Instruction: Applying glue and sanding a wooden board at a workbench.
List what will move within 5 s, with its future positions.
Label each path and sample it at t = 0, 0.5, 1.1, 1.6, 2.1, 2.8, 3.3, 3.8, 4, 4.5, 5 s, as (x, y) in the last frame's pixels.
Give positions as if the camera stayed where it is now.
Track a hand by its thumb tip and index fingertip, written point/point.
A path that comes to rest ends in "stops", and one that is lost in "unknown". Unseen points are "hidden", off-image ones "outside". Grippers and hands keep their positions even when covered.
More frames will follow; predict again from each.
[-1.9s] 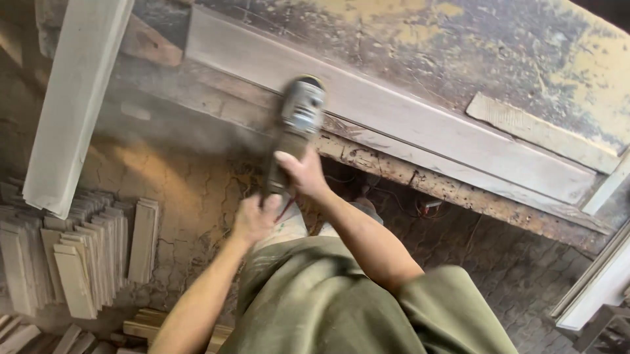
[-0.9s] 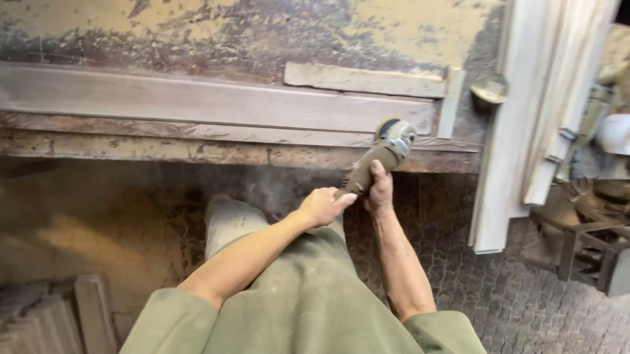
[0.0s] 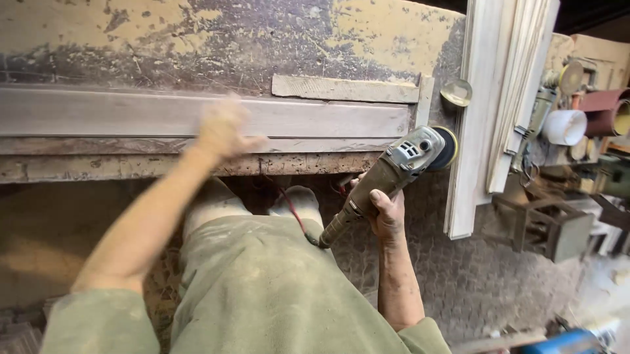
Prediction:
angle grinder with sanding disc: (392, 177) (350, 208) (326, 180) (318, 165) (365, 203) (452, 142) (443, 148) stops
long pale wooden board: (187, 116) (190, 127) (53, 98) hidden hidden hidden hidden hidden hidden hidden hidden
long pale wooden board: (477, 108) (477, 108) (477, 108) (477, 108) (477, 108) (477, 108) (529, 125) (540, 142) (459, 120) (240, 156) (251, 138)
left hand: (267, 143)/(246, 123) (247, 134)/(233, 116) (37, 119)/(25, 137) unknown
right hand: (374, 193)/(368, 174) (334, 221)/(339, 206) (318, 186)/(323, 175) (301, 175)/(310, 170) (339, 209)/(370, 203) (426, 151)/(454, 146) (443, 187)/(478, 176) (454, 201)/(486, 189) (423, 205)/(453, 182) (306, 180)/(301, 151) (355, 170)/(362, 150)

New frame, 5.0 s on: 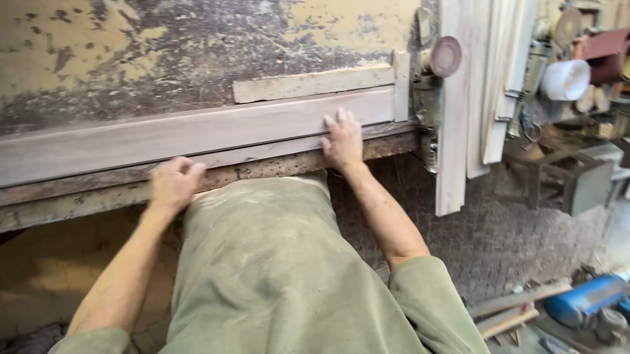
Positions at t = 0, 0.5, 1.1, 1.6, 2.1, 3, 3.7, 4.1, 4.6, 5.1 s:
angle grinder with sanding disc: (428, 103) (428, 103) (428, 103) (346, 124) (258, 176) (322, 145) (300, 146) (266, 136) (320, 137) (110, 179)
long pale wooden board: (187, 133) (206, 141) (156, 138) stops
left hand: (199, 164)/(190, 165) (192, 167)/(160, 169) (226, 219)/(212, 214) (290, 209)/(277, 193) (267, 241)/(254, 229) (299, 206)/(292, 208) (282, 204)/(278, 210) (254, 199)/(259, 216) (302, 186)/(294, 194) (153, 239)/(176, 250)
right hand: (321, 143)/(323, 120) (300, 180)/(305, 156) (369, 123)/(399, 109) (334, 139)/(329, 128) (239, 192)/(244, 174) (307, 164)/(301, 161) (285, 163)/(281, 158) (251, 159)/(252, 148) (312, 148)/(304, 146) (111, 207)/(123, 186)

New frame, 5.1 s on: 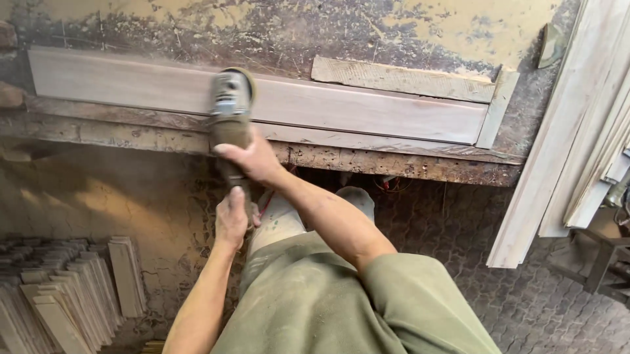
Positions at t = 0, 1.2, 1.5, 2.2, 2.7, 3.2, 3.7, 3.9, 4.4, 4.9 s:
angle grinder with sanding disc: (230, 126) (303, 120) (143, 124) (128, 121) (178, 139) (460, 161) (271, 135) (167, 131) (135, 141) (84, 147)
left hand: (242, 190)/(254, 204) (280, 176)/(278, 186) (158, 185)/(177, 200) (144, 188)/(168, 203) (180, 199)/(196, 215) (423, 197)/(399, 200) (254, 189)/(253, 191) (175, 191)/(187, 202) (137, 198)/(160, 210) (104, 213)/(130, 223)
right hand: (219, 150)/(229, 131) (289, 132)/(287, 126) (126, 144)/(136, 130) (100, 146)/(121, 135) (162, 160)/(170, 148) (453, 159)/(440, 151) (258, 148)/(256, 141) (147, 150)/(160, 136) (97, 159)/(116, 146) (64, 175)/(81, 158)

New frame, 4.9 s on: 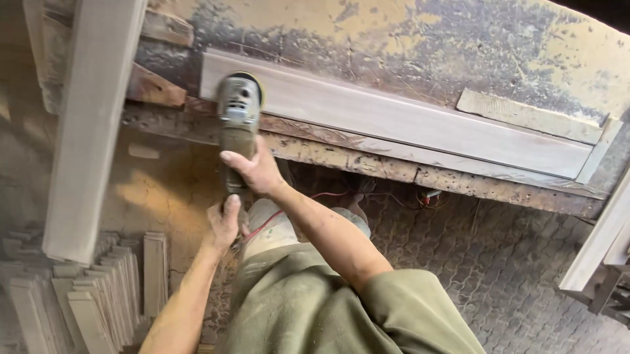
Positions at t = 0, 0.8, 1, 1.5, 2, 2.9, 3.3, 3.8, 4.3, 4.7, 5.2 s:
angle grinder with sanding disc: (237, 133) (525, 187) (482, 175) (208, 148) (290, 165) (418, 165) (233, 151) (446, 166) (454, 172) (300, 151) (376, 159)
left hand: (233, 198)/(242, 210) (496, 213)/(461, 218) (451, 208)/(423, 210) (221, 208)/(232, 219) (282, 223)/(285, 238) (393, 211)/(377, 221) (252, 205)/(267, 213) (427, 212)/(415, 230) (433, 218)/(412, 221) (303, 212)/(307, 224) (350, 208)/(341, 221)
right hand: (226, 157)/(230, 143) (520, 189)/(501, 178) (475, 181)/(459, 172) (198, 175)/(209, 158) (281, 189)/(285, 171) (407, 176)/(399, 170) (234, 173)/(242, 160) (444, 179)/(433, 172) (450, 184)/(437, 178) (295, 178)/(292, 159) (362, 175)/(354, 170)

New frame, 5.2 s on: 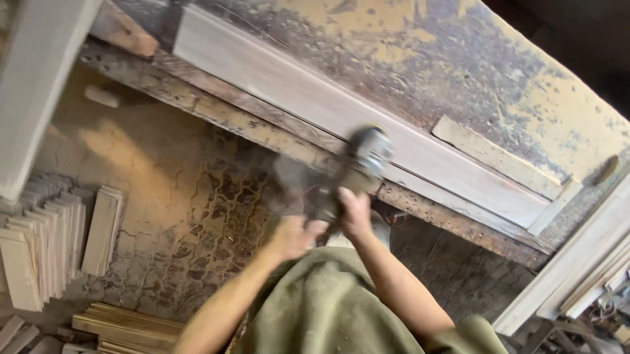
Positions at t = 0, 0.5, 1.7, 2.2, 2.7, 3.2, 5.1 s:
angle grinder with sanding disc: (356, 177) (184, 130) (455, 270) (515, 319) outside (436, 328) (417, 292)
long pale wooden board: (359, 123) (359, 123) (359, 123) (359, 123) (378, 154) (359, 164) hidden
left hand: (318, 221)/(307, 232) (196, 195)/(211, 206) (394, 284)/(384, 269) (414, 318)/(418, 295) (405, 175)/(405, 142) (395, 185)/(392, 171) outside
right hand: (338, 190)/(332, 183) (182, 155)/(193, 133) (424, 256)/(414, 244) (469, 315)/(471, 275) (439, 352)/(433, 342) (405, 319)/(406, 309) (379, 274)/(390, 276)

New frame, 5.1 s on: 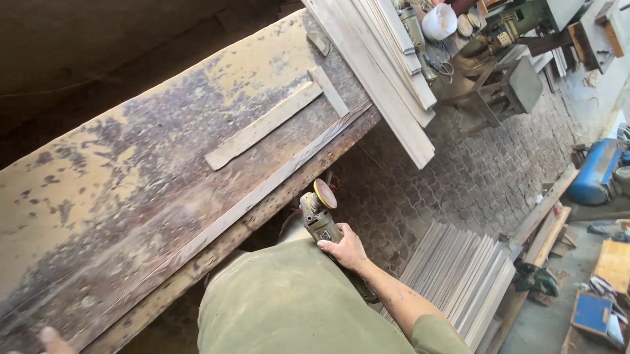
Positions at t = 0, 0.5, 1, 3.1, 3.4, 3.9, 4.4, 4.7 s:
angle grinder with sanding disc: (323, 226) (357, 120) (351, 102) stops
long pale wooden board: (369, 79) (369, 79) (369, 79) hidden (192, 228) (188, 263) (197, 268) (193, 257)
left hand: (40, 325)/outside (205, 323)/(182, 350) unknown
right hand: (320, 246)/(335, 228) (343, 144)/(359, 129) (356, 124)/(369, 106) (326, 214)/(324, 200) (343, 228)/(345, 220) (343, 223)/(345, 217) (338, 209)/(339, 201) (342, 214)/(344, 207)

